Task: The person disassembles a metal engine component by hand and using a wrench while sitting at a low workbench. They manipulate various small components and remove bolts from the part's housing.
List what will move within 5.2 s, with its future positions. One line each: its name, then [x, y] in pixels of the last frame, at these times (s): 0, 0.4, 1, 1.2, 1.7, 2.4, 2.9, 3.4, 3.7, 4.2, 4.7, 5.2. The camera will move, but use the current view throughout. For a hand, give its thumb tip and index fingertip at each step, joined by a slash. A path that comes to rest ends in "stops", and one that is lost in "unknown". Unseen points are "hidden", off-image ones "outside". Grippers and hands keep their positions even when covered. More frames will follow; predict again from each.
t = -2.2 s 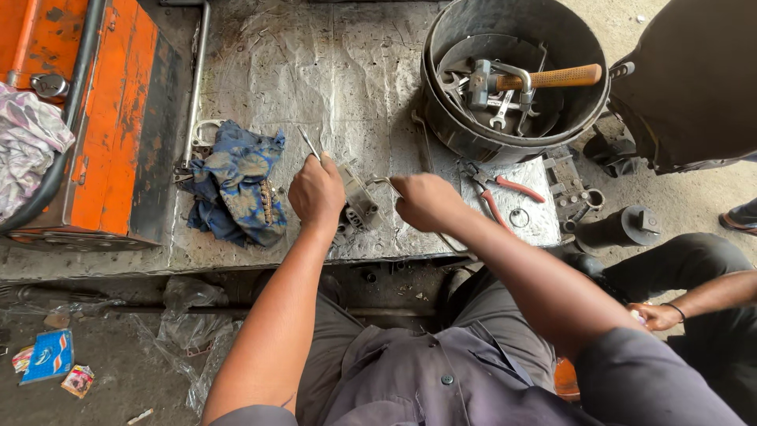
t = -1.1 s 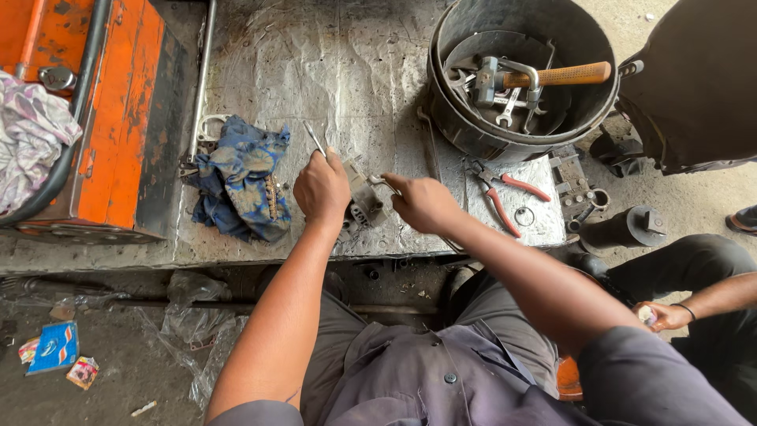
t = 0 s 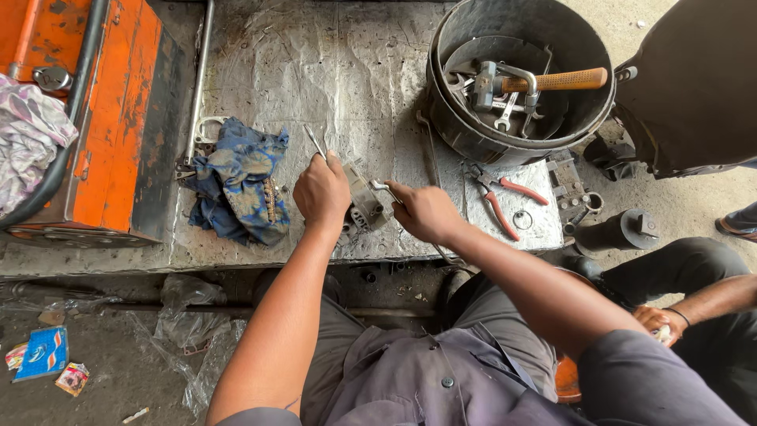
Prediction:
offset ring spanner: [416, 220] [416, 215] [397, 206] [403, 206] [414, 203] [405, 216] [408, 207] [349, 114] [349, 114] [373, 148] [407, 233] [397, 239]
right hand: [396, 206]/[387, 181] [394, 195]/[399, 198] [385, 198]/[382, 180] [392, 201]/[387, 172] [389, 186]/[390, 188] [406, 224]/[399, 198] [430, 217]/[402, 204] [337, 113]/[350, 128] [339, 119]/[353, 133] [359, 154]/[368, 160] [379, 204]/[383, 207] [380, 236]/[380, 223]

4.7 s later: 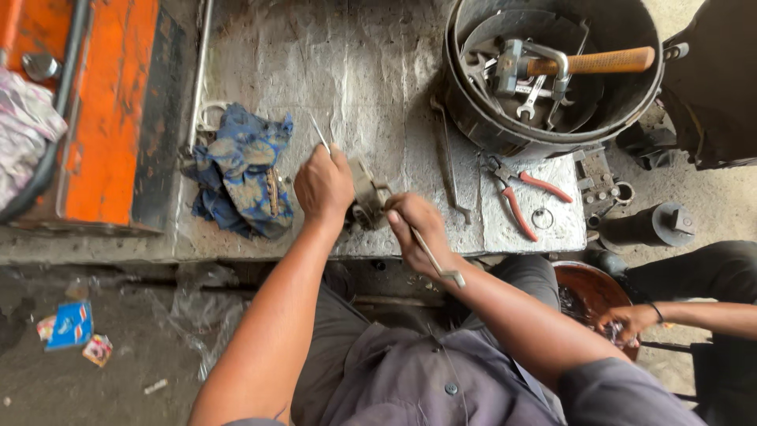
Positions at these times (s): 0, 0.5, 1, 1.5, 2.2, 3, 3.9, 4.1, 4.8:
offset ring spanner: [418, 237] [408, 240] [410, 240] [414, 235] [415, 132] [381, 148] [348, 161] [354, 138] [325, 123]
open-end wrench: [326, 146] [324, 146] [307, 143] [313, 134] [327, 126] [298, 133] [503, 119] [549, 116] [549, 116]
left hand: [334, 145]/[333, 161] [333, 144]/[329, 161] [317, 136]/[324, 153] [322, 131]/[324, 144] [338, 136]/[331, 150] [314, 125]/[324, 140] [562, 156]/[563, 117] [363, 180]/[355, 167] [360, 133]/[362, 140]
right hand: [387, 205]/[393, 207] [389, 236]/[390, 222] [391, 242]/[392, 221] [393, 240]/[393, 221] [380, 132]/[378, 152] [365, 148]/[374, 156] [366, 159]/[363, 158] [369, 153]/[369, 138] [454, 197]/[460, 190]

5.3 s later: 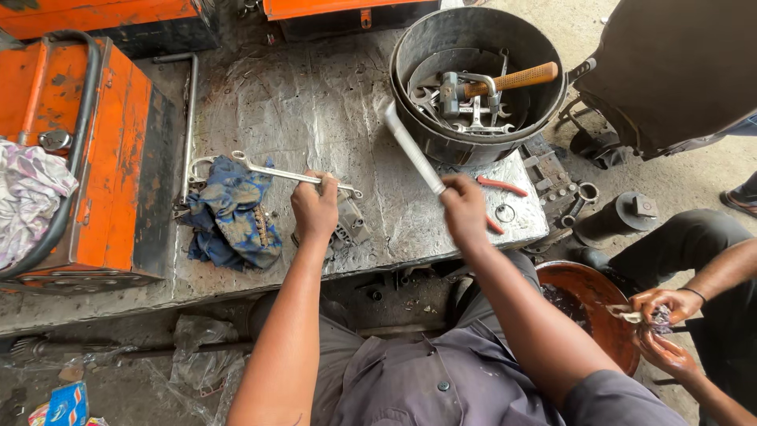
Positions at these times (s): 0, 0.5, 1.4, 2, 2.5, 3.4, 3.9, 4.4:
offset ring spanner: [298, 176] [302, 182] [362, 155] [432, 196] [471, 224] [458, 243] [440, 240] [360, 183]
large ring spanner: [423, 166] [475, 116] stops
small combination wrench: hidden [311, 104] [311, 104] [329, 130] [284, 127] [333, 218] [333, 223] [327, 230]
left hand: [331, 174]/[331, 181] [332, 179]/[333, 189] [329, 168]/[327, 163] [323, 168]/[325, 167] [301, 181]/[302, 176] [325, 206]/[326, 210] [333, 221]/[329, 217] [326, 218]/[325, 212]
right hand: [445, 193]/[439, 184] [424, 145]/[428, 129] [359, 170]/[355, 169] [425, 208]/[416, 206] [462, 234]/[454, 231] [452, 248]/[442, 249] [436, 247]/[427, 250] [351, 193]/[365, 208]

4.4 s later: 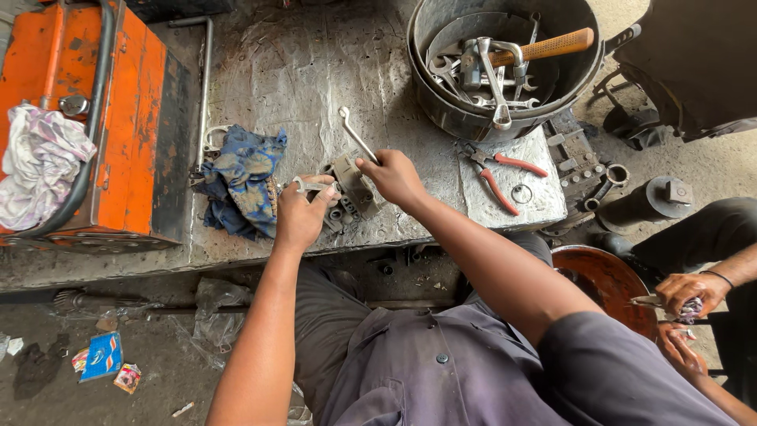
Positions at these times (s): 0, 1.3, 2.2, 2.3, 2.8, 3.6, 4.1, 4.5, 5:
grey metal engine housing: [345, 192] [348, 194] [344, 189] [343, 189] [346, 186] [365, 195] [355, 207] [364, 204] [362, 199]
offset ring spanner: [369, 153] [385, 133] [340, 107] [349, 110] [352, 112] [386, 125] [372, 148] [394, 242] [393, 262]
small combination wrench: [313, 186] [321, 167] [316, 205] [315, 209] [323, 207] [351, 147] [329, 145] [343, 174] [333, 143]
left hand: [332, 187]/[331, 180] [341, 176]/[335, 177] [355, 203]/[347, 189] [354, 205]/[346, 190] [352, 187]/[350, 196] [355, 155]/[349, 163] [349, 161]/[338, 166] [346, 157]/[344, 160] [345, 155]/[342, 156]
right hand: [359, 163]/[373, 178] [374, 136]/[374, 147] [334, 116]/[340, 118] [339, 116]/[342, 118] [340, 117]/[344, 121] [372, 109]/[383, 134] [347, 146]/[362, 164] [394, 270]/[385, 259] [379, 262]/[394, 257]

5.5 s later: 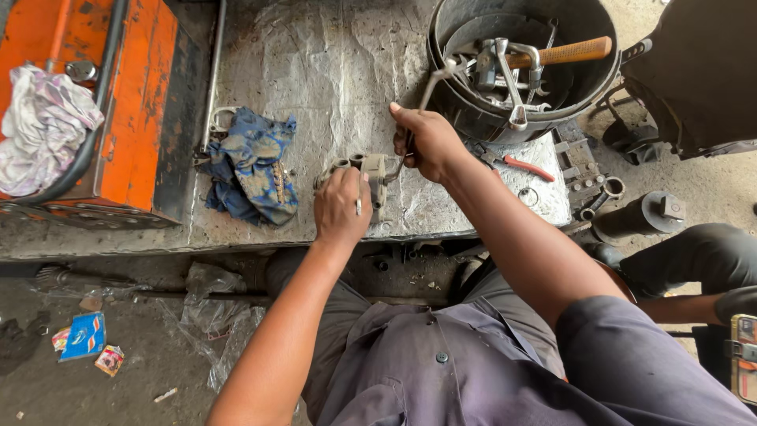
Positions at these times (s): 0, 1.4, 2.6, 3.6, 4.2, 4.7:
offset ring spanner: [418, 118] [381, 236] [426, 125] [381, 235] [392, 185] [435, 118]
small combination wrench: [358, 201] [370, 146] [355, 212] [361, 143] [352, 145] [355, 155]
left hand: [363, 177]/[360, 185] [365, 156]/[363, 155] [362, 182]/[358, 187] [360, 154]/[353, 140] [354, 150]/[347, 152] [362, 151]/[356, 160]
right hand: [393, 105]/[406, 128] [379, 254]/[382, 248] [414, 105]/[415, 124] [379, 258]/[378, 249] [382, 173]/[387, 185] [411, 107]/[405, 132]

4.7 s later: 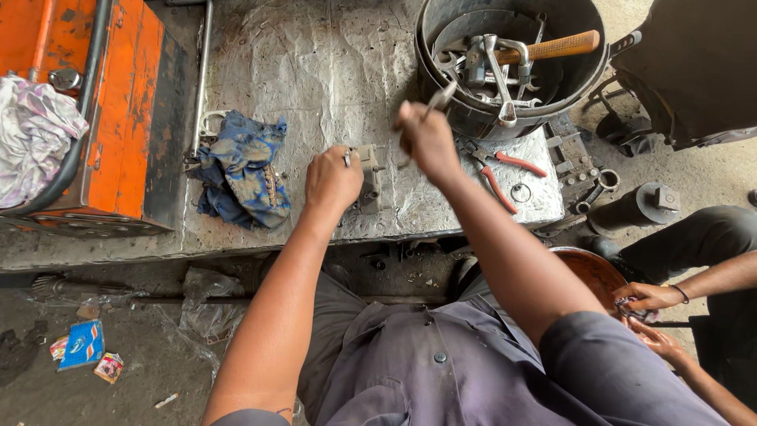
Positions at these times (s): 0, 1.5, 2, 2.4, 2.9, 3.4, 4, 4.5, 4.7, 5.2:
offset ring spanner: [426, 118] [395, 233] [418, 105] [400, 111] [391, 219] [435, 203] [405, 114] [390, 225] [402, 240] [424, 105]
small combination wrench: [348, 159] [347, 144] [351, 202] [351, 207] [355, 160] [362, 161] [354, 206] [355, 140] [357, 153] [359, 202]
left hand: [354, 153]/[349, 163] [350, 152]/[346, 151] [358, 171]/[353, 163] [357, 177]/[354, 168] [358, 162]/[351, 163] [362, 161]/[359, 166] [359, 173]/[357, 165] [351, 153]/[348, 144] [355, 157]/[353, 156] [359, 174]/[356, 164]
right hand: [401, 108]/[396, 133] [382, 246]/[394, 241] [401, 71]/[412, 107] [388, 88]/[393, 107] [372, 213]/[381, 212] [417, 170]/[415, 191] [394, 98]/[395, 106] [385, 250]/[387, 244] [384, 232]/[397, 235] [418, 66]/[413, 102]

